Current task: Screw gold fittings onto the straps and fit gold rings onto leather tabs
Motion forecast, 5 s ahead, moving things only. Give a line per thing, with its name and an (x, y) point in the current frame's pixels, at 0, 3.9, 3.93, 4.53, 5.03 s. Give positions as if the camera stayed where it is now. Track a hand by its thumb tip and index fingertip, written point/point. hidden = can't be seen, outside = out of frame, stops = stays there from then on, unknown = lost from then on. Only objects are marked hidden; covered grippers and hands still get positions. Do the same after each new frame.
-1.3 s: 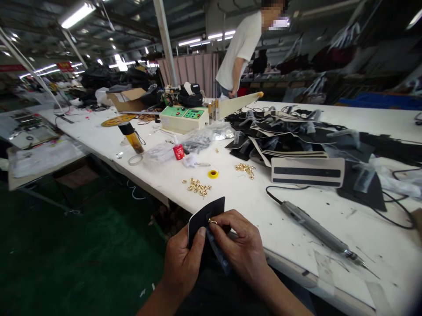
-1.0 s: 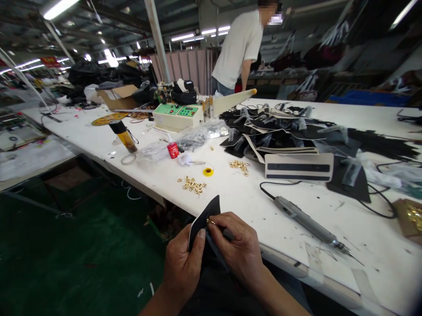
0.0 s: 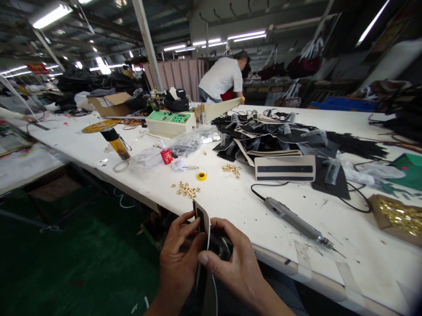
beige and black leather panel: (205, 250) (239, 236) (241, 239) (242, 229) (240, 254)
left hand: (202, 233)/(201, 220) (240, 228)/(242, 218) (240, 227)/(242, 219) (241, 222)/(239, 215) (240, 222)/(238, 217)
right hand: (200, 251)/(204, 229) (248, 223)/(247, 228) (248, 223)/(247, 228) (244, 217)/(244, 223) (243, 219)/(247, 224)

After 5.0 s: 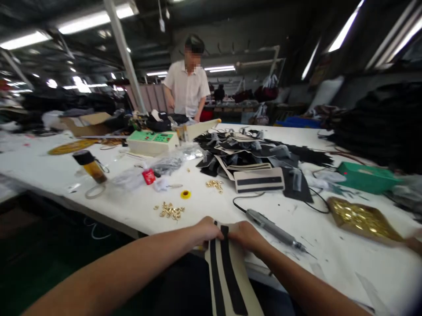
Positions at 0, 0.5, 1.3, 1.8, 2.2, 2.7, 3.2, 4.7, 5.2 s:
beige and black leather panel: (228, 276) (229, 281) (228, 280) (227, 281) (228, 276) (229, 265) (229, 270) hidden (231, 258)
left hand: (226, 240)/(224, 235) (224, 242)/(224, 237) (223, 241)/(223, 221) (225, 243)/(227, 236) stops
right hand: (229, 237)/(232, 241) (230, 238)/(233, 241) (230, 238)/(233, 242) (228, 237)/(232, 242) (235, 210)/(233, 209) (236, 191)/(235, 192) (329, 239)/(327, 242) unknown

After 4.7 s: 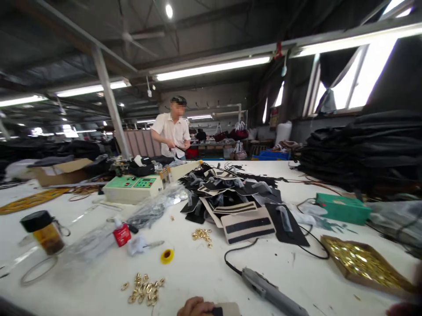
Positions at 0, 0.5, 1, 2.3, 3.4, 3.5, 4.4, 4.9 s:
grey electric screwdriver: (274, 293) (274, 293) (274, 293) (274, 293) (259, 282) (257, 280) (244, 272) (246, 276)

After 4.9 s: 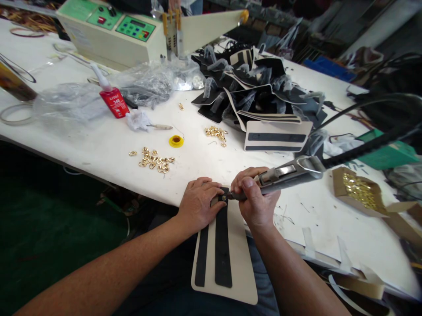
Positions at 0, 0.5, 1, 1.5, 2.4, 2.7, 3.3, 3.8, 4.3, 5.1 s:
beige and black leather panel: (224, 248) (224, 248) (223, 246) (223, 246) (225, 240) (221, 231) (221, 202) (217, 243) (219, 252) (214, 257)
grey electric screwdriver: (280, 178) (276, 185) (269, 177) (263, 172) (261, 160) (264, 169) (269, 187) stops
left hand: (223, 203)/(224, 194) (224, 200)/(224, 194) (224, 202)/(224, 195) (223, 203)/(223, 194) (226, 204)/(224, 193) (226, 202)/(221, 192) (227, 202)/(219, 178) (232, 210)/(212, 172) (228, 221)/(226, 212) (218, 233)/(221, 235)
right hand: (243, 178)/(244, 181) (231, 186)/(237, 186) (231, 183)/(236, 188) (226, 182)/(231, 186) (249, 172)/(258, 175) unknown

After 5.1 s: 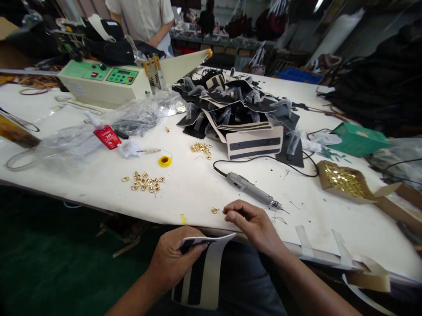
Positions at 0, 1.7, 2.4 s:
beige and black leather panel: (201, 268) (210, 287) (215, 311)
gold ring fitting: (215, 211) (211, 215) (211, 262)
left hand: (204, 243)/(207, 244) (205, 287)/(206, 288) (195, 303)/(209, 313)
right hand: (225, 216)/(222, 213) (215, 226)/(213, 225) (214, 284)/(209, 263)

